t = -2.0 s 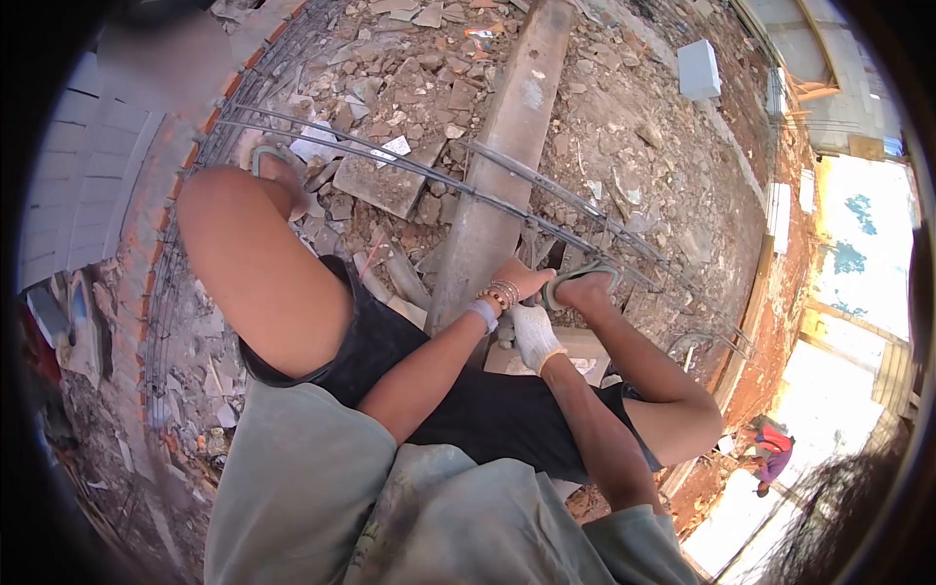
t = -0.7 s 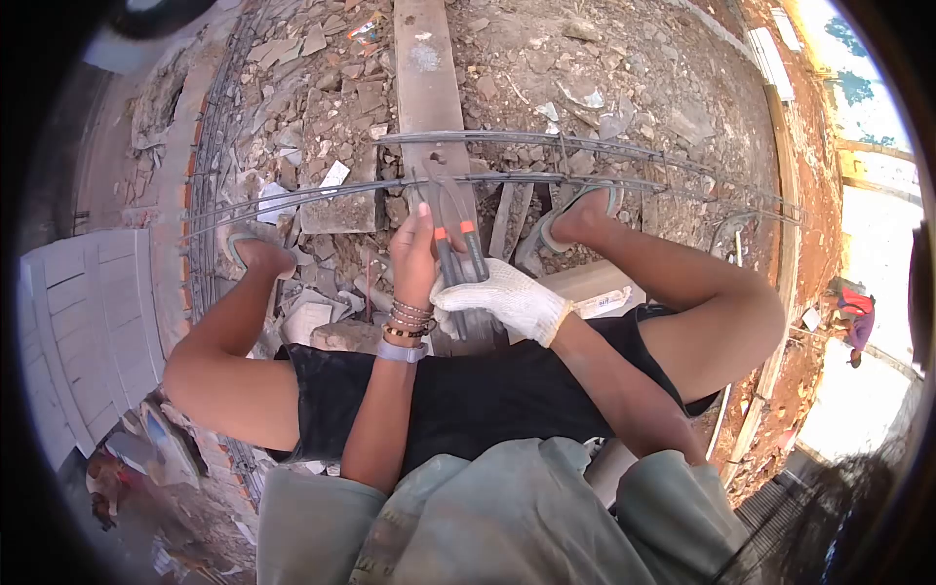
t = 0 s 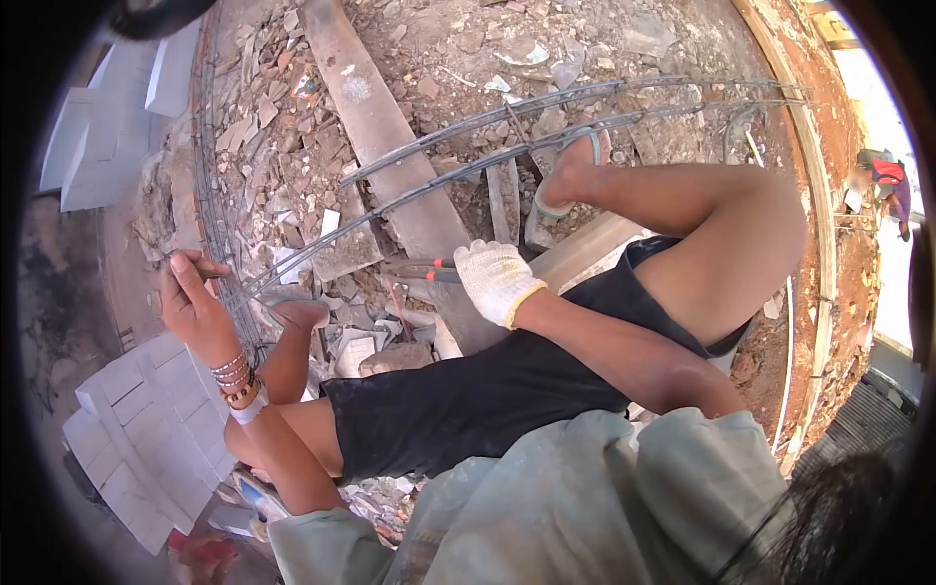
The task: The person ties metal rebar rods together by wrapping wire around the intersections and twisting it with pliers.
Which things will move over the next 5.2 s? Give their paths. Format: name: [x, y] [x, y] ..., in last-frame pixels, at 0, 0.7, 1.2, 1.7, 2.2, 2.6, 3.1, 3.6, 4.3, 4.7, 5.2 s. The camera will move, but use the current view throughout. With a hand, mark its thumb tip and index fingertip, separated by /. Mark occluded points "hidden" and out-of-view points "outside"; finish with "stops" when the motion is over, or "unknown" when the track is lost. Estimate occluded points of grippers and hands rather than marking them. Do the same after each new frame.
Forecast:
pliers with black and orange handles: [437, 271] [442, 288] [483, 287] stops
short piece of thin tie wire: hidden hidden [398, 245] [389, 259] [411, 260] hidden hidden hidden [495, 193] [487, 198] [498, 190]
left hand: [177, 256]/[202, 260] [314, 229]/[325, 233] [375, 224]/[391, 221] [357, 222]/[374, 223] [380, 232]/[396, 233] [424, 239]/[426, 243] [481, 177]/[476, 167] [485, 200]/[472, 202] [489, 191]/[494, 180] [463, 212]/[484, 193] [475, 197]/[477, 181]
right hand: [474, 278]/[470, 266] [455, 282]/[463, 252] [419, 267]/[412, 270] [406, 279]/[395, 281] [425, 281]/[430, 279] [533, 240]/[536, 238] [517, 218]/[507, 209] [508, 241]/[493, 226] [493, 197]/[495, 215] [489, 202]/[489, 221] [505, 205]/[502, 211]

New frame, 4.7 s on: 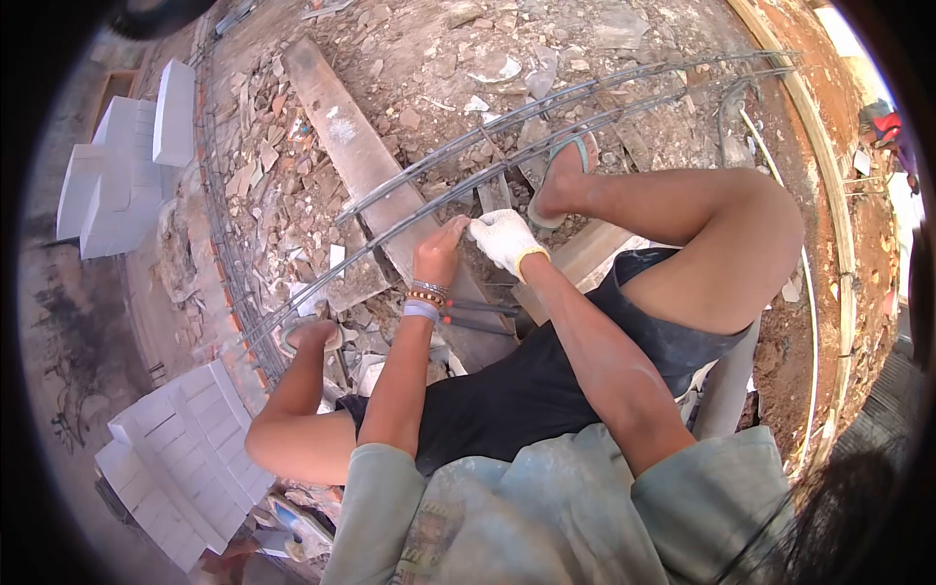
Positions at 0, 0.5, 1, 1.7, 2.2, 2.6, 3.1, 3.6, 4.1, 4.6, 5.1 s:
pliers with black and orange handles: [450, 312] [450, 312] [450, 312] [450, 312] [450, 312] [450, 312] [450, 312] [450, 312] [425, 323] [478, 327] [488, 311]
short piece of thin tie wire: [469, 221] [485, 210] [468, 198] [475, 197] [474, 194] [471, 194] [479, 188] [464, 193] hidden hidden hidden
left hand: [449, 237]/[466, 217] [459, 221]/[459, 205] [455, 211]/[458, 211] [471, 198]/[466, 203] [472, 199]/[468, 203] [476, 210]/[468, 206] [469, 190]/[477, 197] [460, 192]/[486, 191] [456, 199]/[485, 192] [445, 208]/[455, 202] [436, 223]/[454, 206]
right hand: [472, 224]/[476, 243] [493, 224]/[493, 230] [472, 193]/[468, 193] [477, 208]/[472, 203] [484, 202]/[482, 199] [471, 204]/[470, 217] [490, 195]/[493, 209] [505, 275]/[508, 258] [485, 322]/[484, 306] [547, 311]/[536, 302] [566, 300]/[551, 295]

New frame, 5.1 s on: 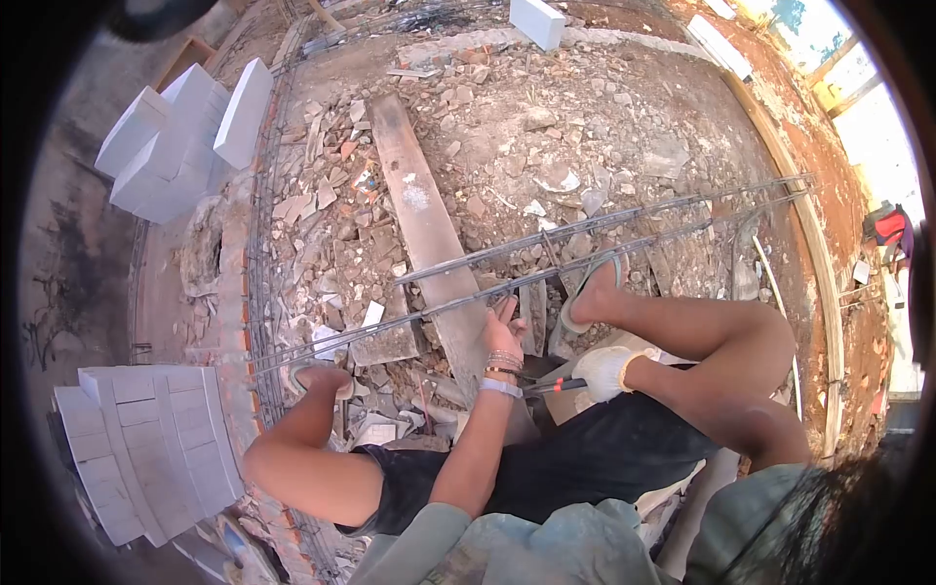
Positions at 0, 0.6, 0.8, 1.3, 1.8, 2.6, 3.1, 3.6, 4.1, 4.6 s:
pliers with black and orange handles: [559, 385] [554, 325] [551, 328] [544, 329] [544, 316] [547, 312] [560, 319] [556, 311] [546, 323] [559, 328]
left hand: [487, 308]/[505, 296] [490, 303]/[504, 299] [506, 302]/[504, 297] [497, 293]/[507, 299] [502, 290]/[512, 289] [507, 294]/[516, 295] [514, 291]/[523, 295] [517, 295]/[522, 301] [513, 294]/[521, 298] [547, 289]/[554, 300]
right hand: [596, 392]/[582, 387] [572, 355]/[564, 350] [573, 357]/[565, 351] [564, 353]/[565, 343] [568, 349]/[564, 343] [574, 354]/[569, 344] [576, 355]/[572, 344] [583, 346]/[573, 337] [558, 351]/[567, 326] [555, 352]/[572, 339]

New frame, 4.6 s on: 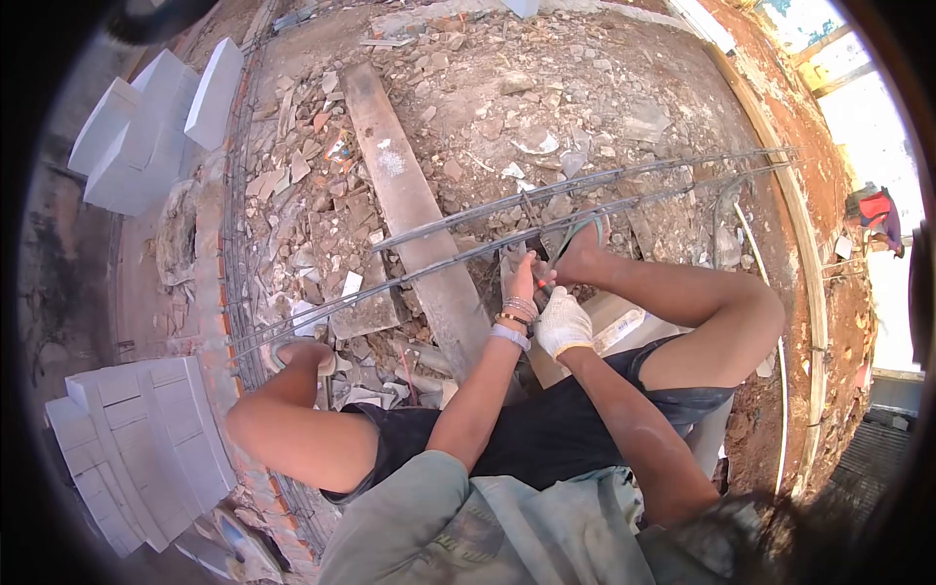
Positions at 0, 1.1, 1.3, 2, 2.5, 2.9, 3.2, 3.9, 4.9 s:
pliers with black and orange handles: [546, 284] [548, 295] [539, 309] [525, 302] [537, 304] [546, 305] [544, 303] hidden [534, 293]
left hand: [529, 249]/[536, 261] [542, 254]/[541, 273] [545, 263]/[538, 279] [521, 257]/[519, 276] [549, 276]/[538, 290] [555, 267]/[546, 292] [554, 270]/[545, 285] [553, 267]/[538, 294] [503, 279]/[504, 287]
right hand: [539, 313]/[556, 299] [540, 316]/[558, 308] [524, 333]/[542, 322] [522, 308]/[518, 325] [525, 325]/[527, 331] [531, 326]/[540, 311] [528, 331]/[548, 312] [538, 320]/[544, 310] [530, 310]/[552, 310]

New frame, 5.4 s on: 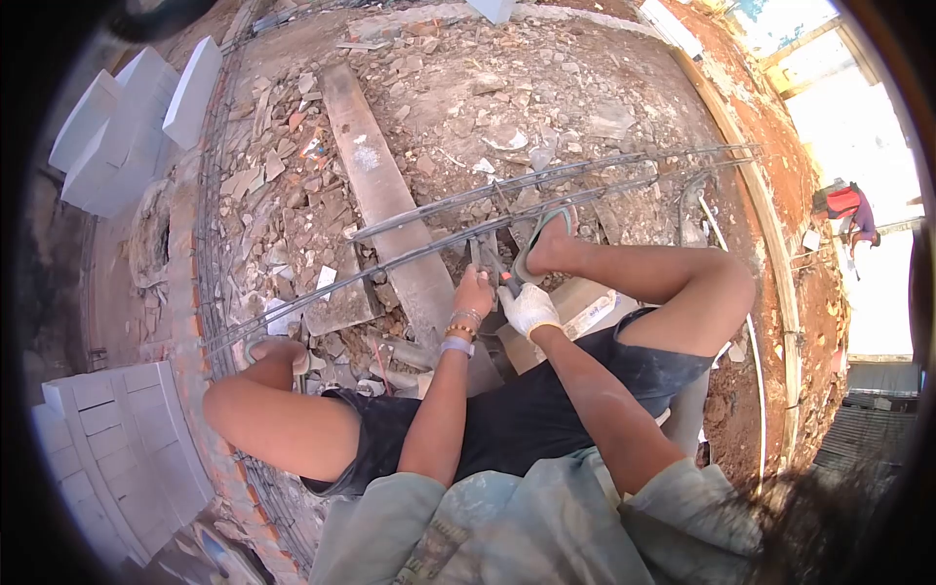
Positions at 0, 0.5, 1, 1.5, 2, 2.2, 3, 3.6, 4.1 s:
pliers with black and orange handles: [505, 275] [511, 276] [502, 288] [454, 321] stops
short piece of thin tie wire: hidden hidden hidden hidden [453, 272] [465, 284] [486, 288] [493, 285] [499, 236]
left hand: [482, 271]/[478, 268] [484, 270]/[476, 270] [448, 246]/[449, 260] [365, 222]/[374, 244] [453, 283]/[454, 312] [464, 292]/[466, 315] [481, 297]/[487, 324] [487, 290]/[500, 311] [437, 207]/[432, 216]
right hand: [501, 294]/[524, 294] [509, 290]/[524, 292] [510, 314]/[528, 314] [490, 334]/[488, 318] [466, 269]/[457, 265] [479, 269]/[468, 264] [491, 257]/[484, 258] [498, 260]/[491, 262] [505, 244]/[501, 244]

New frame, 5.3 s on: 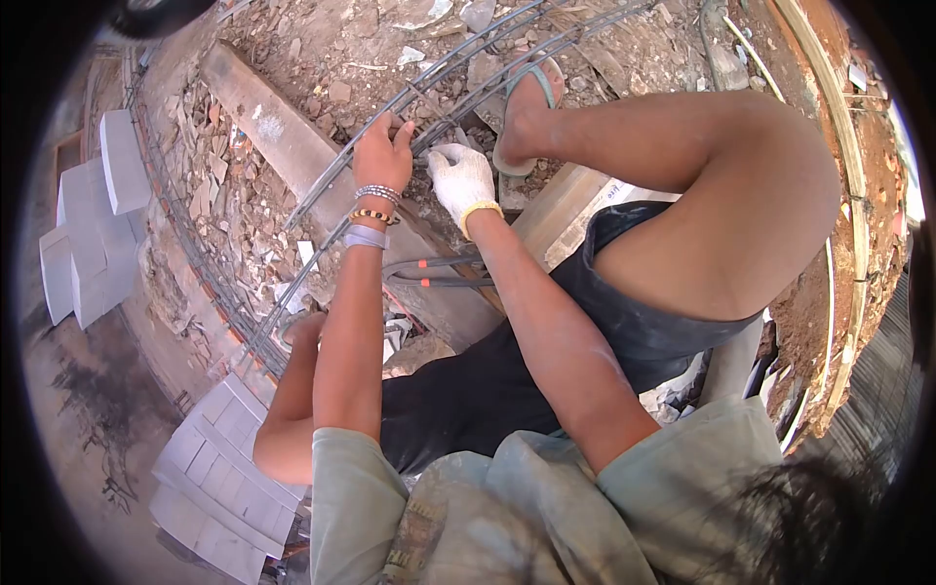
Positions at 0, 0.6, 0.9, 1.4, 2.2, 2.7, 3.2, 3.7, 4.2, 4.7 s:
pliers with black and orange handles: [424, 273] [424, 273] [424, 273] [424, 273] [424, 273] [424, 273] [424, 273] [417, 279] [423, 265] [483, 258]
left hand: [410, 124]/[400, 132] [420, 156]/[421, 141] [423, 170]/[426, 143] [427, 188]/[419, 157] [418, 161]/[419, 168] [436, 166]/[425, 166] [432, 153]/[438, 160] [415, 150]/[438, 146] [412, 151]/[434, 155] [417, 165]/[432, 171]
right hand: [433, 156]/[434, 156] [430, 151]/[434, 155] [427, 153]/[428, 148] [430, 151]/[428, 149] [428, 161]/[431, 152] [412, 162]/[432, 160] [436, 183]/[436, 171] [466, 256]/[440, 238] [463, 260]/[451, 248] [512, 272]/[517, 265]

